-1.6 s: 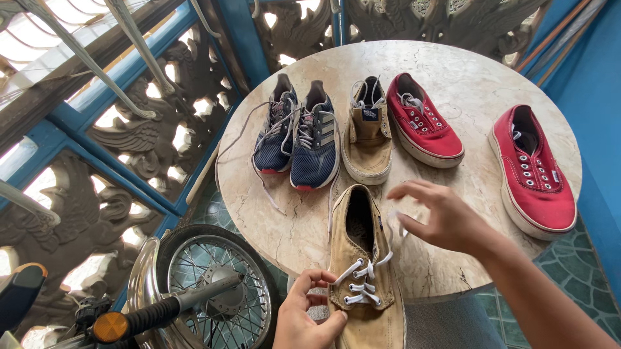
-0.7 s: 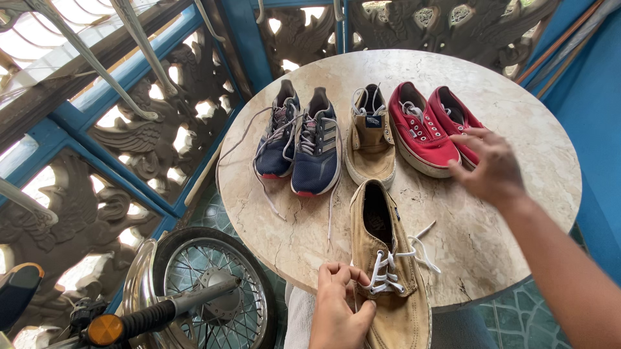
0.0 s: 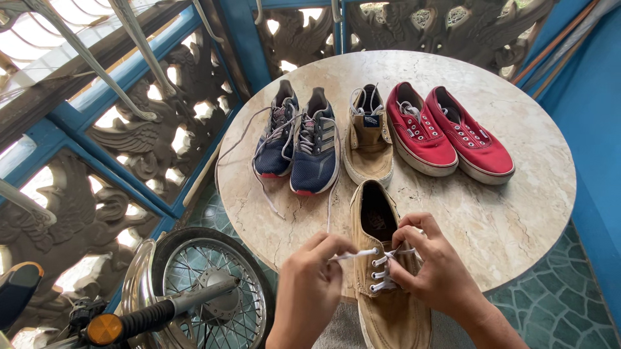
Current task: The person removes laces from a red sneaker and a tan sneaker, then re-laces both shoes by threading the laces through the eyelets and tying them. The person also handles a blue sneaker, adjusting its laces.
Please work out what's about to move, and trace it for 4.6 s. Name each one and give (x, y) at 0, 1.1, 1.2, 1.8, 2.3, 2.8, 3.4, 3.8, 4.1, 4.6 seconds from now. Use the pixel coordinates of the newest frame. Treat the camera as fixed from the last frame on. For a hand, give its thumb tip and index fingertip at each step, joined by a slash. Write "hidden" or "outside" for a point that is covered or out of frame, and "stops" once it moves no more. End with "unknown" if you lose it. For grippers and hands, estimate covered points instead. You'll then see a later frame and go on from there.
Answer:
white shoelace: (380, 262) (387, 267) (391, 264) (395, 258) (392, 260) (389, 263) (402, 257) (404, 253) (397, 259) (396, 258)
left hand: (340, 263)/(350, 251) (381, 237)/(384, 229) (382, 233)/(383, 240) (378, 236)/(372, 244) (372, 233)/(371, 248) (372, 234)/(371, 248) (374, 234)/(373, 246) (391, 257)/(385, 250) (375, 255)/(374, 250) (367, 260)/(361, 261)
right hand: (393, 263)/(397, 247) (395, 258)/(394, 246) (400, 249)/(401, 242) (421, 235)/(420, 232) (406, 240)/(407, 239) (385, 252)/(385, 243) (463, 240)/(467, 220) (413, 272)/(425, 241) (413, 271)/(428, 241) (413, 272)/(429, 237)

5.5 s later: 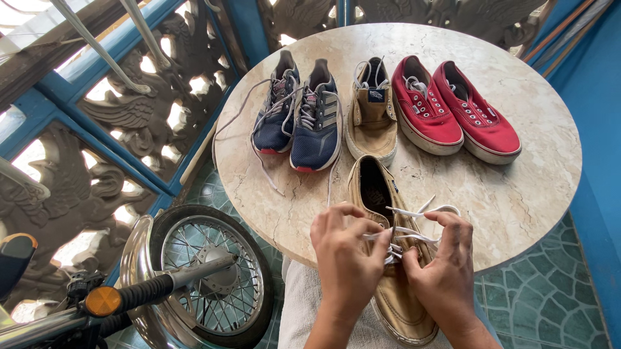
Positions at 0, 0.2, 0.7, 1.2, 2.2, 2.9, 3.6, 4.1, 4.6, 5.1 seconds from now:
white shoelace: (400, 236) (388, 233) (399, 232) (390, 234) (392, 250) (385, 249) (389, 246) (399, 238) (387, 245) (400, 240)
left hand: (385, 234)/(375, 235) (335, 221)/(331, 229) (381, 229)/(373, 233) (371, 226)/(358, 220) (385, 221)/(373, 220) (372, 223)/(361, 223) stops
right hand: (411, 250)/(431, 215) (413, 250)/(431, 214) (411, 251)/(431, 215) (411, 250)/(432, 214) (409, 249)/(414, 226) (392, 245)/(394, 238) (399, 243)/(397, 233) (436, 228)/(443, 226) (384, 243)/(385, 232) (424, 236)/(428, 220)

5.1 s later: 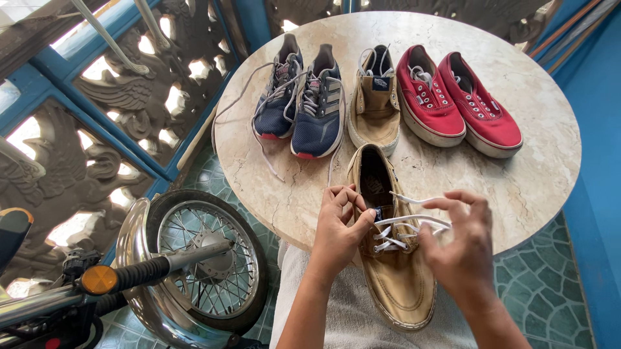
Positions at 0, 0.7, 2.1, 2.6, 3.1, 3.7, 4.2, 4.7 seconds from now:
white shoelace: (399, 228) (405, 223) (413, 226) (408, 227) (405, 228) stops
left hand: (374, 211)/(364, 211) (375, 211)/(365, 211) (394, 237)/(382, 235) (389, 237)/(379, 226) (380, 233)/(367, 229) (359, 225)/(353, 218) (338, 220)/(333, 222) (377, 229)/(366, 230)
right hand: (423, 225)/(428, 208) (452, 208)/(456, 206) (407, 245)/(419, 221) (410, 245)/(428, 214) stops

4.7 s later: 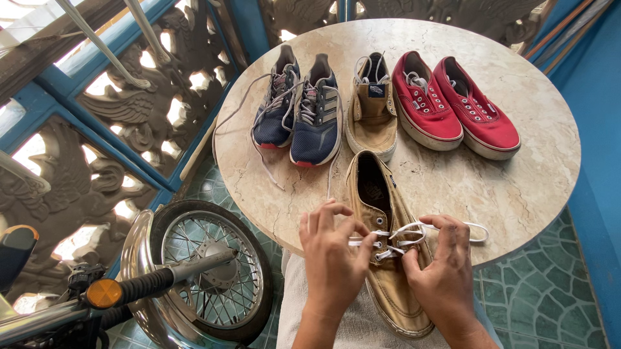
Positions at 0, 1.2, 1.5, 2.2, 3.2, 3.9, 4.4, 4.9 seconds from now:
white shoelace: (400, 236) (396, 237) (400, 237) (397, 241) (409, 238) (412, 241) (409, 240) (463, 225)
left hand: (376, 236)/(366, 237) (346, 227)/(337, 221) (379, 238)/(369, 237) (338, 235)/(338, 239) (373, 216)/(371, 193) (375, 215)/(367, 216) (370, 219)/(363, 218) (370, 220)/(364, 220)
right hand: (412, 252)/(427, 221) (411, 252)/(423, 221) (411, 253)/(426, 221) (412, 253)/(425, 222) (442, 229)/(452, 210) (420, 241)/(427, 233) (425, 235)/(426, 234) (387, 252)/(387, 242)

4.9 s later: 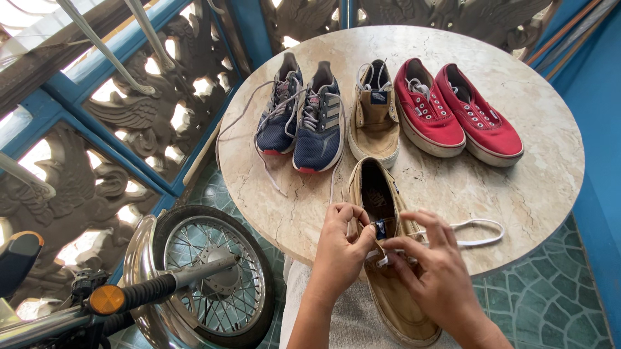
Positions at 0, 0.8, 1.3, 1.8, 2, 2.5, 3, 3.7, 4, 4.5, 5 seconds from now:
tan canvas sneaker: (392, 253) (390, 251) (379, 233) (373, 214) stops
white shoelace: (466, 233) (461, 233) (440, 231) (396, 214) (405, 211) (436, 213) (411, 215) (430, 214) (431, 212) (425, 213) (410, 211)
left hand: (372, 227)/(366, 227) (372, 229)/(366, 225) (371, 210)/(358, 204) (359, 193)/(350, 187) (361, 193)/(350, 186) (362, 194)/(351, 186) (361, 194)/(351, 187) (378, 227)/(375, 221) (375, 224)/(374, 221) (361, 218)/(362, 212) (342, 212)/(338, 206)
right hand: (389, 259)/(389, 249) (391, 258)/(390, 245) (379, 229)/(383, 222) (411, 203)/(414, 203) (439, 200)/(449, 190) (380, 224)/(380, 215) (432, 209)/(433, 211) (385, 242)/(397, 238) (387, 244)/(397, 243) stops

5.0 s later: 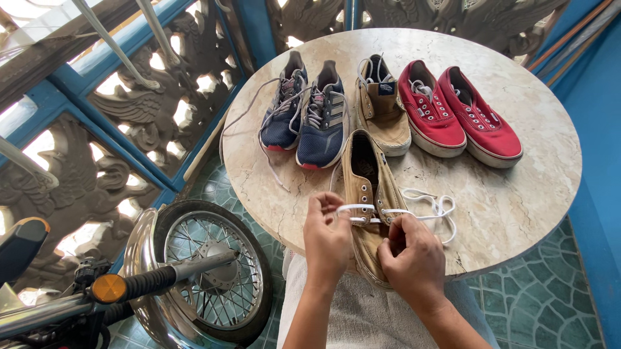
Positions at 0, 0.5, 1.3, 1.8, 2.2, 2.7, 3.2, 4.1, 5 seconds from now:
white shoelace: (412, 207) (412, 208) (413, 208) (397, 208) (399, 208) (393, 210) (394, 209) (370, 221) (378, 219)
left hand: (346, 207)/(342, 201) (372, 213)/(362, 205) (383, 219)/(374, 208) (336, 197)/(327, 194) (372, 212)/(363, 213) (340, 200)/(330, 199) (375, 216)/(359, 209) (374, 225)/(369, 189) (367, 223)/(368, 196)
right hand: (386, 242)/(395, 239) (386, 243)/(394, 241) (384, 242)/(394, 241) (385, 242)/(393, 241) (384, 243)/(394, 242) (385, 243)/(394, 241) (385, 242)/(393, 242) (379, 235)/(385, 223) (383, 222)/(387, 220)

